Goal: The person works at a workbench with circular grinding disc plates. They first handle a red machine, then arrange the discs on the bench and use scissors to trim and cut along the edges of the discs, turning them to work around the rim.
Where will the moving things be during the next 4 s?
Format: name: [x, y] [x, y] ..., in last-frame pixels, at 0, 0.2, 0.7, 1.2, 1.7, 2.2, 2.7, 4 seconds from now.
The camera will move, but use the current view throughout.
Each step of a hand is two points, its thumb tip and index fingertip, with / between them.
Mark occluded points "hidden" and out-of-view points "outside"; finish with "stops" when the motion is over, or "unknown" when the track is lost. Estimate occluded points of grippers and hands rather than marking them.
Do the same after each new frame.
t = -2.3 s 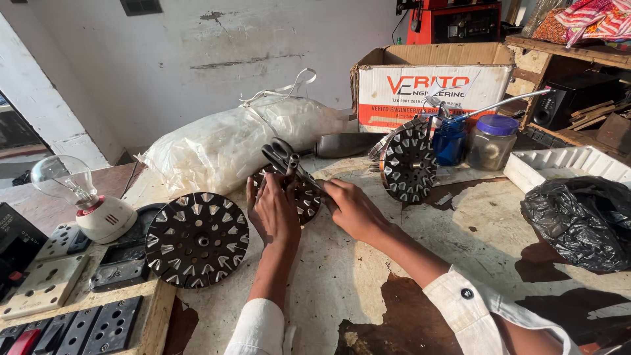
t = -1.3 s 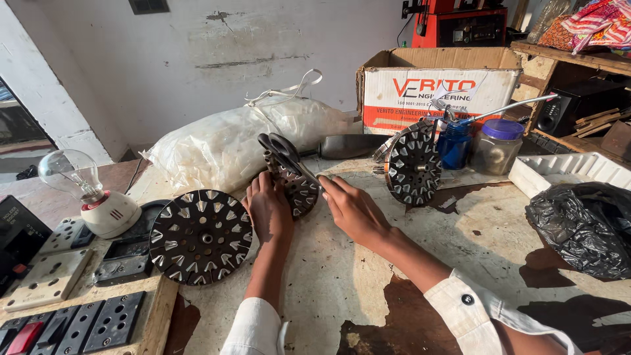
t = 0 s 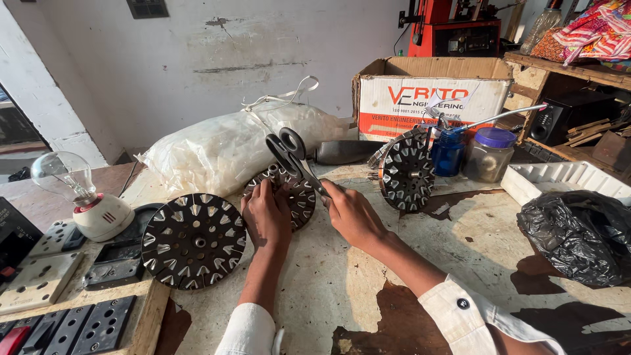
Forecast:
left hand: [281, 186]/[274, 189] [277, 189]/[272, 190] [291, 186]/[285, 188] [294, 188]/[286, 184] [283, 185]/[268, 179] [286, 188]/[276, 174] [285, 182]/[275, 182] [290, 189]/[284, 166]
right hand: [329, 201]/[324, 184] [331, 202]/[323, 183] [339, 207]/[332, 196] [338, 206]/[327, 186] [333, 198]/[327, 184] [341, 207]/[327, 186] [337, 206]/[327, 188] [347, 205]/[337, 192]

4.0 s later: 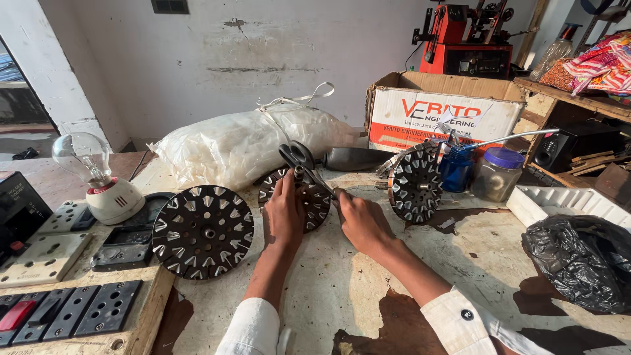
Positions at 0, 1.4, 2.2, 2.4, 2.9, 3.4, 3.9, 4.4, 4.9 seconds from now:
black-handled scissors: [314, 175] [316, 180] [326, 159] [326, 167] [324, 167] [316, 177] [320, 168] [336, 150] [317, 176]
left hand: [297, 192]/[292, 168] [298, 188]/[293, 169] [296, 185]/[294, 166] [300, 185]/[294, 170] [299, 186]/[292, 170] [296, 184]/[289, 166] [290, 184]/[281, 168] [291, 179]/[285, 167] [298, 183]/[284, 171]
right hand: [351, 213]/[342, 199] [344, 207]/[342, 203] [344, 193]/[348, 194] [350, 197]/[353, 198] [347, 196]/[351, 198] [347, 204]/[347, 201] [347, 200]/[351, 203] [351, 181]/[355, 190] [355, 205]/[353, 202]

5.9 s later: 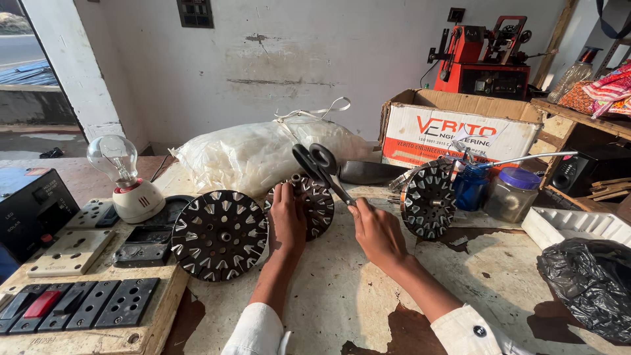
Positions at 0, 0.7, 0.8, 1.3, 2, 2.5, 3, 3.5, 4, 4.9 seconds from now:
black-handled scissors: [329, 181] [329, 182] [342, 175] [332, 184] [338, 166] [354, 149] [332, 178] [341, 165] [355, 156] [335, 180]
left hand: [301, 191]/[295, 187] [303, 193]/[299, 180] [302, 194]/[299, 181] [306, 196]/[304, 183] [306, 193]/[303, 178] [298, 197]/[300, 179] [308, 196]/[303, 181] [308, 196]/[307, 175] [311, 195]/[307, 180] [316, 195]/[310, 186]
right hand: [352, 209]/[360, 216] [356, 215]/[360, 218] [357, 209]/[362, 212] [360, 220]/[359, 204] [356, 201]/[364, 208] [362, 188]/[370, 199] [354, 206]/[364, 213] [359, 197]/[366, 204] [365, 192]/[374, 201] [361, 214]/[364, 213]

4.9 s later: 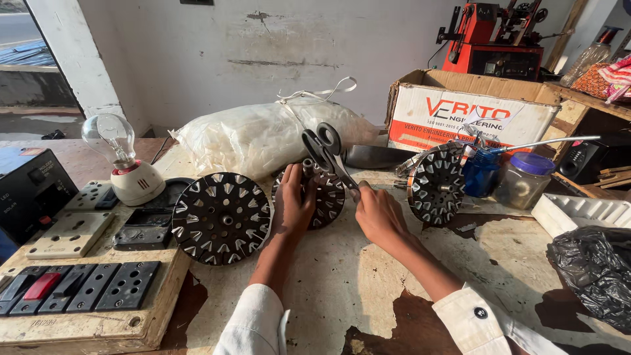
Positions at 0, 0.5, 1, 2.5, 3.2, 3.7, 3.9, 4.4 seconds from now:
black-handled scissors: [336, 164] [346, 177] [350, 180] [343, 157] [338, 160] [332, 168] [334, 168] [343, 159]
left hand: [316, 179]/[310, 170] [324, 181]/[312, 168] [328, 183]/[313, 169] [315, 178]/[309, 168] [318, 179]/[313, 164] [310, 179]/[308, 164] stops
right hand: [363, 199]/[366, 198] [377, 213]/[369, 183] [372, 199]/[375, 187] [367, 186]/[366, 175] [365, 189]/[363, 180] [365, 193]/[359, 180] [367, 197]/[360, 181] [365, 185]/[366, 177]

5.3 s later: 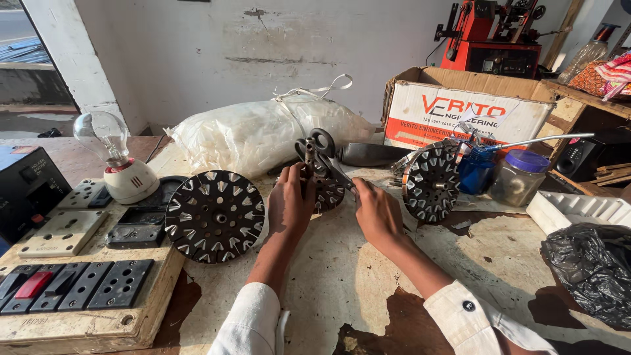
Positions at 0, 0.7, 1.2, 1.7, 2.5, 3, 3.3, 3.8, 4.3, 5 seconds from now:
black-handled scissors: [330, 168] [349, 176] [328, 172] hidden hidden hidden hidden hidden hidden hidden
round black slotted disc with shaft: [314, 187] [312, 189] [326, 199] [327, 193] [328, 191] [330, 197] [327, 196] [342, 190] [346, 190] [331, 195]
small white insulation strip: hidden hidden hidden hidden hidden hidden hidden hidden [358, 161] [359, 176]
left hand: [312, 179]/[303, 165] [307, 175]/[298, 177] [312, 169]/[302, 168] [293, 161]/[309, 166] [317, 173]/[316, 163] [310, 166]/[316, 169] [312, 162]/[319, 172] [320, 158]/[338, 168] [321, 157]/[333, 177] [302, 163]/[306, 153]
right hand: [367, 198]/[356, 178] [372, 194]/[366, 180] [347, 190]/[347, 170] [345, 187]/[352, 163] [348, 180]/[355, 157] [348, 182]/[364, 155] [332, 180]/[332, 173] [346, 167]/[351, 164] [358, 163]/[367, 164] [362, 176]/[365, 183]

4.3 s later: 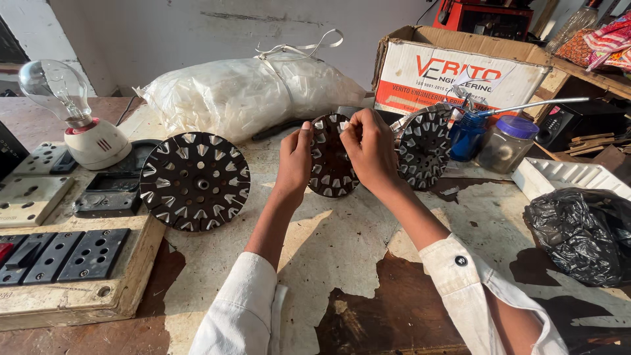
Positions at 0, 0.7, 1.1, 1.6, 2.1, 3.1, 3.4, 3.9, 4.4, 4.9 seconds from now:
black-handled scissors: hidden hidden hidden hidden hidden [349, 138] [360, 119] [381, 107] [373, 119] [382, 168]
round black slotted disc with shaft: [333, 156] [318, 160] [322, 164] [323, 163] [321, 161] [277, 152] [256, 136] [254, 142] stops
small white insulation strip: [346, 125] [346, 141] [333, 140] [337, 138] [322, 134] [293, 116] [284, 111] [347, 148] [329, 145] [312, 134]
left hand: [307, 120]/[320, 142] [286, 126]/[291, 115] [327, 136]/[325, 125] [336, 149]/[333, 140] [316, 142]/[316, 134] [328, 159]/[328, 151] [279, 114]/[281, 108] [352, 154]/[349, 163] [331, 140]/[332, 152] [312, 138]/[307, 142]
right hand: [346, 128]/[355, 128] [350, 142]/[352, 148] [340, 142]/[339, 146] [342, 137]/[341, 155] [359, 139]/[362, 133] [361, 165]/[365, 153] [370, 133]/[372, 125] [383, 116]/[379, 103] [378, 113]/[387, 88] [385, 114]/[368, 153]

